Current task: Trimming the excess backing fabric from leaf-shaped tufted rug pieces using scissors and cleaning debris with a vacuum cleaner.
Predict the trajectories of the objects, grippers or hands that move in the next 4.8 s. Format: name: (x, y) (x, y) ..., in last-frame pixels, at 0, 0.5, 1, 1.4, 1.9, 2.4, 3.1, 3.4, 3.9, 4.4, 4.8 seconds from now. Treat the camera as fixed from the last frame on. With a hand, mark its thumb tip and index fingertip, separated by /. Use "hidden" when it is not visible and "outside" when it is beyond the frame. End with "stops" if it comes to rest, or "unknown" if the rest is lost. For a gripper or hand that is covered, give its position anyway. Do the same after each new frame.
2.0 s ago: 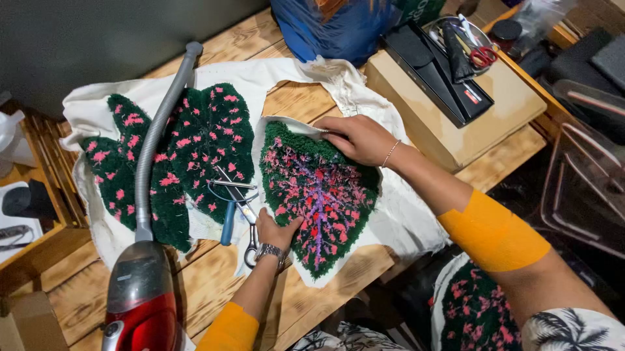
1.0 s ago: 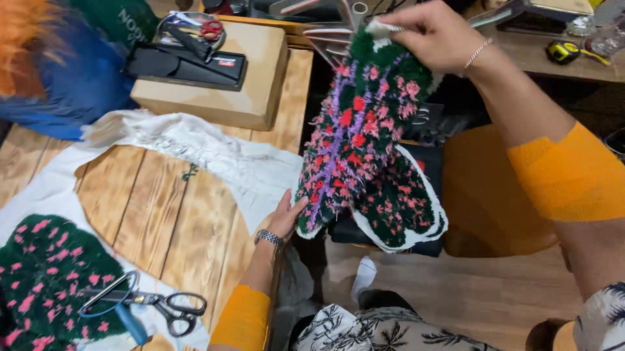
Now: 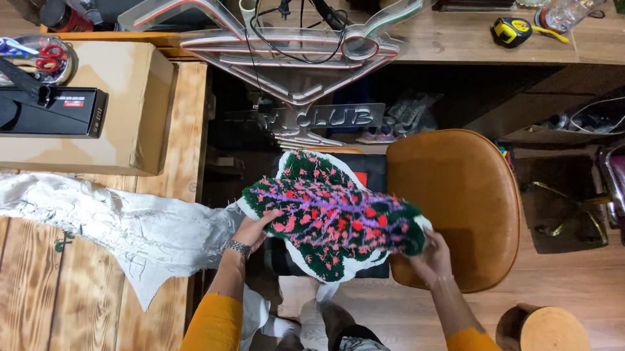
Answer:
tufted leaf rug with purple veins: (334, 214) (333, 230) (349, 211) (341, 210) (345, 202) (337, 199) (340, 202) (341, 200) (329, 199) (322, 200) (318, 197)
left hand: (277, 212)/(277, 200) (281, 214)/(278, 209) (310, 183)/(309, 169) (301, 216)/(296, 204) (311, 234)/(302, 213) (331, 255)/(332, 248) (347, 273)/(348, 265) (337, 269)/(333, 275) (306, 235)/(292, 232) (303, 243)/(287, 225) (305, 246)/(288, 224)
right hand: (428, 229)/(415, 221) (387, 238)/(367, 242) (390, 247)/(398, 240) (382, 253)/(386, 248) (380, 213)/(379, 210) (375, 215)/(380, 203) (380, 217)/(386, 206) (384, 195)/(380, 199) (361, 168)/(350, 173) (331, 155)/(327, 163) (315, 145)/(305, 140)

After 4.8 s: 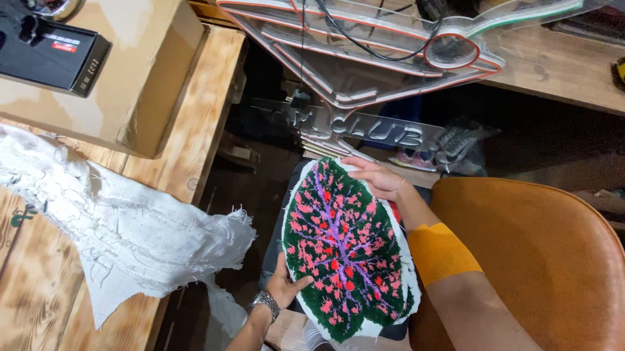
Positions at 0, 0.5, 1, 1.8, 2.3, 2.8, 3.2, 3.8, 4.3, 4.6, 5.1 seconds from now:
tufted leaf rug with purple veins: (346, 250) (343, 250) (319, 294) outside stops
white backing fabric with two tufted leaves: (117, 222) (117, 222) (117, 222) outside outside outside stops
left hand: (311, 279)/(298, 249) (317, 282)/(299, 245) (263, 267)/(258, 247) outside outside outside outside outside outside outside outside
right hand: (350, 174)/(339, 163) (339, 175)/(331, 156) (298, 224)/(296, 199) (164, 303)/(174, 269) (122, 249)/(125, 216) (62, 257)/(65, 238) (32, 259)/(37, 254) outside outside outside (76, 266)/(104, 272)

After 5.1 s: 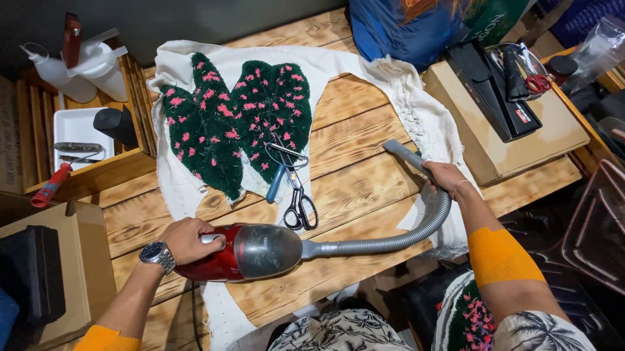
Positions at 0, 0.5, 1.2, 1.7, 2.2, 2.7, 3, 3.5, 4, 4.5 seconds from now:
red handheld vacuum with grey hose: (246, 252) (255, 261) (246, 255) (247, 252) (248, 249) (246, 247) (248, 244) (191, 240) (125, 262) (100, 276)
left hand: (221, 241)/(206, 245) (231, 248)/(215, 246) (224, 246)/(211, 243) (223, 242)/(211, 240) (226, 240)/(213, 239) (227, 240)/(210, 242) (225, 245)/(206, 250) (162, 249)/(156, 266) (115, 281)/(114, 294) (86, 300)/(91, 317)
right hand: (423, 163)/(423, 177) (382, 231)/(375, 228) (428, 164)/(423, 176) (410, 167)/(409, 181) (409, 170)/(406, 180) (397, 140)/(394, 152) (368, 153)/(367, 161) (409, 98)/(401, 108) (307, 99)/(305, 106) (91, 102)/(88, 57)

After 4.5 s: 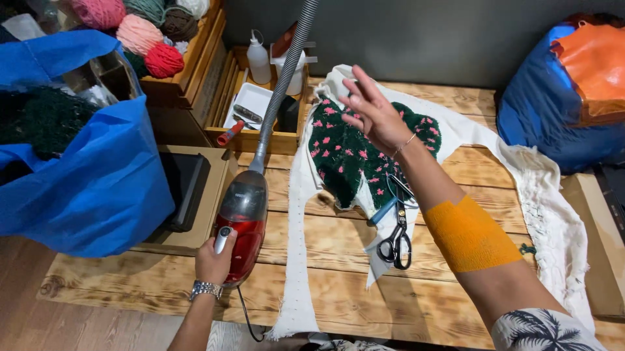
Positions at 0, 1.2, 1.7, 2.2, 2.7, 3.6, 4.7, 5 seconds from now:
black-handled tailor scissors: (400, 222) (400, 217) (401, 214) (430, 217) (483, 221) stops
blue-handled lint scraper: (392, 201) (393, 194) (390, 200) (364, 200) (310, 214) (310, 221) stops
white backing fabric with two tufted leaves: (386, 156) (386, 156) (386, 156) (386, 156) (386, 156) (399, 152) (422, 161) (424, 161)
left hand: (235, 233)/(226, 248) (375, 212)/(365, 209) (383, 215)/(375, 207) (374, 219)/(365, 212) (313, 236)/(301, 227) (425, 247)/(425, 243) (427, 237)/(416, 220) (452, 253)/(437, 218)
right hand: (354, 99)/(356, 69) (391, 227)/(406, 227) (394, 221)/(404, 229) (429, 223)/(436, 228) (478, 224)/(489, 221) (426, 215)/(433, 225) (456, 233)/(456, 229) (458, 229)/(458, 232)

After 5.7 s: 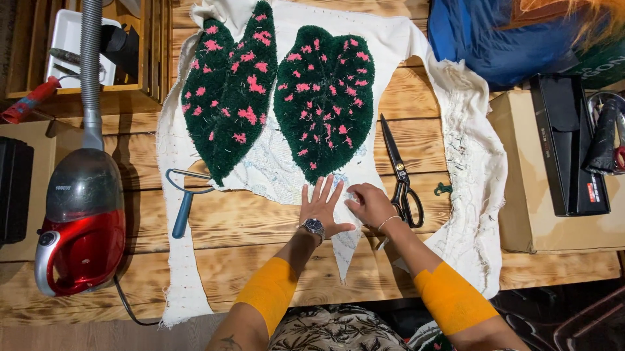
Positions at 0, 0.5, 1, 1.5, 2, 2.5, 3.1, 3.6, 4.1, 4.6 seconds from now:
left hand: (354, 230)/(341, 181) (355, 231)/(341, 182) (354, 234)/(334, 185) (355, 235)/(325, 187) (355, 235)/(325, 187) (356, 236)/(325, 188) (357, 234)/(326, 189) (353, 238)/(331, 192) (355, 222)/(335, 198) (373, 208)/(377, 208)
right hand: (347, 202)/(348, 192) (351, 205)/(359, 198) (340, 188)/(346, 179) (336, 182)/(339, 177) (335, 188)/(337, 187) (345, 181)/(345, 178) (352, 175)/(354, 176) (342, 171)/(344, 172) (408, 205)/(421, 190) (416, 201)/(421, 188)

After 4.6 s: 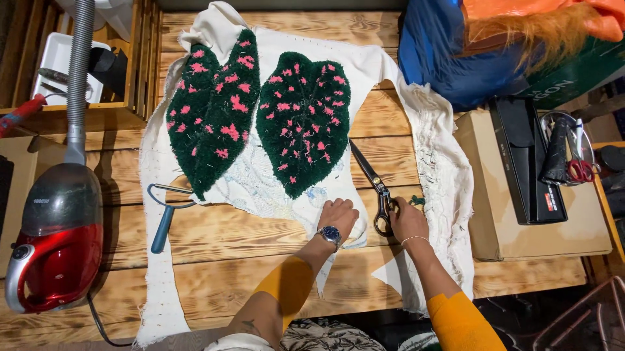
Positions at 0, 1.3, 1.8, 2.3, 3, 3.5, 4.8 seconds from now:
black-handled tailor scissors: (378, 185) (415, 143) (401, 136) (387, 136) (381, 136) (373, 143) (367, 150)
white backing fabric with two tufted leaves: (302, 125) (299, 115) (298, 112) (299, 109) stops
left hand: (351, 219)/(354, 219) (347, 175)/(338, 173) (341, 171)/(340, 173) (341, 171)/(340, 171) (338, 176)/(335, 175) (339, 178)/(336, 178) (321, 189)/(312, 186)
right hand: (391, 212)/(395, 200) (444, 148)/(429, 147) (429, 133)/(415, 139) (411, 135)/(395, 141) (406, 133)/(392, 142) (398, 142)/(383, 150) (391, 146)/(378, 155)

